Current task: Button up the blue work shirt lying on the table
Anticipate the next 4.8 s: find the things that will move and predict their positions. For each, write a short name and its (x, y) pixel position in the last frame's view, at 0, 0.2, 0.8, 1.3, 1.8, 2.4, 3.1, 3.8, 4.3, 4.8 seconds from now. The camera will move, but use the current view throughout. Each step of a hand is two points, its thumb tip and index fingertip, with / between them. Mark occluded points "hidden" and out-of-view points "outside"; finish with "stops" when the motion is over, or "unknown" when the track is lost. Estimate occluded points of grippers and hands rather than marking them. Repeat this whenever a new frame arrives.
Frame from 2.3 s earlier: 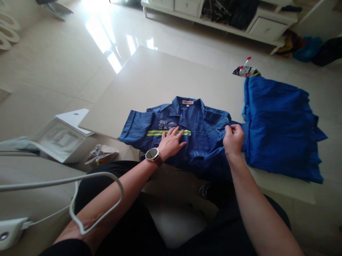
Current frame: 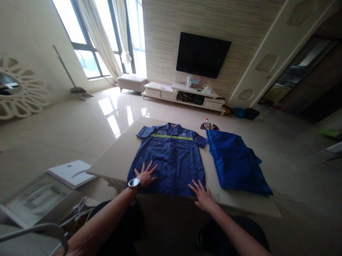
blue work shirt with yellow reflective stripe: (170, 155) (170, 157) (171, 160) (171, 160) (169, 154) (172, 146) stops
left hand: (157, 178)/(158, 166) (151, 184)/(153, 175) (124, 216)/(124, 201) (138, 209)/(139, 198) (161, 178)/(162, 168) (166, 172)/(166, 168) (166, 175)/(166, 172) (172, 180)/(173, 177) stops
right hand: (198, 204)/(188, 186) (207, 205)/(200, 192) (246, 232)/(243, 222) (226, 221)/(222, 213) (183, 202)/(174, 181) (175, 185)/(167, 174) (183, 171)/(179, 169) (183, 174)/(181, 172) (180, 175)/(179, 176) (178, 177)/(176, 177)

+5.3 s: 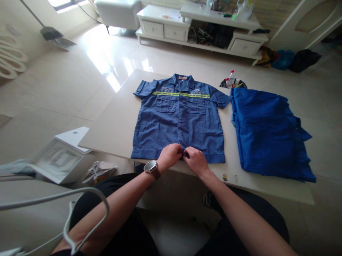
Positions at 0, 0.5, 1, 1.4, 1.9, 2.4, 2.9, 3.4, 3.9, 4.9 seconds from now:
left hand: (180, 153)/(182, 153) (181, 152)/(182, 152) (178, 151)/(182, 152) (179, 151)/(183, 152) (184, 149)/(183, 149) (184, 151)/(182, 146) (184, 149)/(179, 142) (182, 152)/(183, 144) (173, 158)/(178, 149) (175, 163)/(182, 151)
right hand: (185, 155)/(184, 156) (192, 148)/(190, 149) (185, 151)/(183, 155) (186, 151)/(184, 153) (186, 149)/(186, 152) (186, 148)/(187, 150) (186, 148)/(188, 151) (183, 148)/(188, 152) (182, 153)/(178, 146) (188, 156)/(188, 157)

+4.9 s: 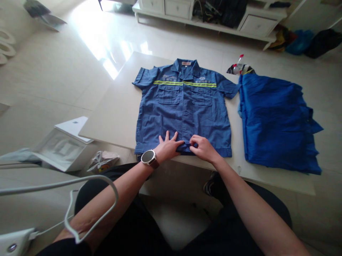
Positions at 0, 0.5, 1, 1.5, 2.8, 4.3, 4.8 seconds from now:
blue work shirt with yellow reflective stripe: (183, 107) (184, 106) (182, 111) (183, 112) stops
left hand: (178, 154)/(184, 142) (179, 153)/(181, 153) unknown
right hand: (191, 146)/(191, 148) (186, 152)/(186, 150) (182, 153)/(177, 144) (188, 142)/(188, 142) (190, 138)/(187, 140) (189, 137)/(191, 139) (190, 136)/(191, 138)

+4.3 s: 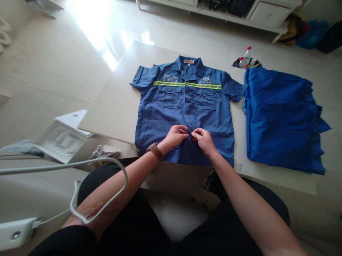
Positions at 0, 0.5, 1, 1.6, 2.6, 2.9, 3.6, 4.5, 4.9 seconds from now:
blue work shirt with yellow reflective stripe: (185, 110) (185, 110) (185, 110) (186, 110) (185, 112) (186, 111) (185, 112) (185, 123) (187, 123)
left hand: (188, 136)/(188, 131) (192, 131)/(186, 132) (191, 132)/(186, 132) (190, 136)/(189, 130) (181, 147)/(183, 128) (183, 149)/(184, 129) (184, 151)/(188, 136) (180, 139)/(182, 140) (182, 137)/(184, 137)
right hand: (191, 133)/(193, 135) (192, 132)/(192, 134) (188, 132)/(192, 133) (191, 131)/(195, 134) (194, 148)/(191, 134) (193, 147)/(181, 140) (196, 140)/(190, 136) (187, 145)/(183, 138) (192, 138)/(191, 138)

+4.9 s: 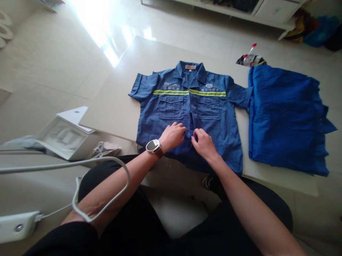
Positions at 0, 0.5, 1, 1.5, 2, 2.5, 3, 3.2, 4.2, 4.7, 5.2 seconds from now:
left hand: (183, 136)/(185, 135) (190, 133)/(191, 131) (188, 132)/(192, 132) (188, 133)/(193, 133) (194, 133)/(193, 132) (193, 133)/(192, 131) (192, 133)/(192, 129) (192, 132)/(191, 128) (194, 128)/(189, 124) (192, 129)/(185, 123) (190, 128)/(183, 122)
right hand: (193, 137)/(192, 137) (196, 137)/(195, 132) (194, 136)/(192, 133) (195, 133)/(193, 133) (196, 133)/(195, 133) (195, 133)/(196, 133) (196, 132)/(196, 132) (195, 132)/(197, 132) (195, 131)/(196, 133) (196, 131)/(196, 131) (195, 130)/(196, 135)

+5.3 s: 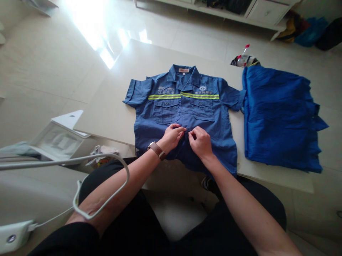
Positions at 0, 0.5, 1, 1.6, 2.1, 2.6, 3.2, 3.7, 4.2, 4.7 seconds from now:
blue work shirt with yellow reflective stripe: (183, 123) (182, 124) (181, 128) (180, 131) (182, 132) (183, 134) (184, 135) stops
left hand: (186, 130)/(178, 125) (186, 135)/(182, 127) (184, 142)/(183, 129) (178, 135)/(179, 130) (182, 134)/(187, 133) (180, 133)/(183, 132) (182, 134)/(186, 128) stops
right hand: (190, 133)/(190, 138) (188, 134)/(187, 134) (187, 137)/(187, 137) (185, 145)/(184, 143) (189, 139)/(183, 129) (189, 137)/(185, 132) (190, 134)/(186, 132) (191, 133)/(189, 133) (191, 133)/(189, 135) (190, 134)/(187, 134)

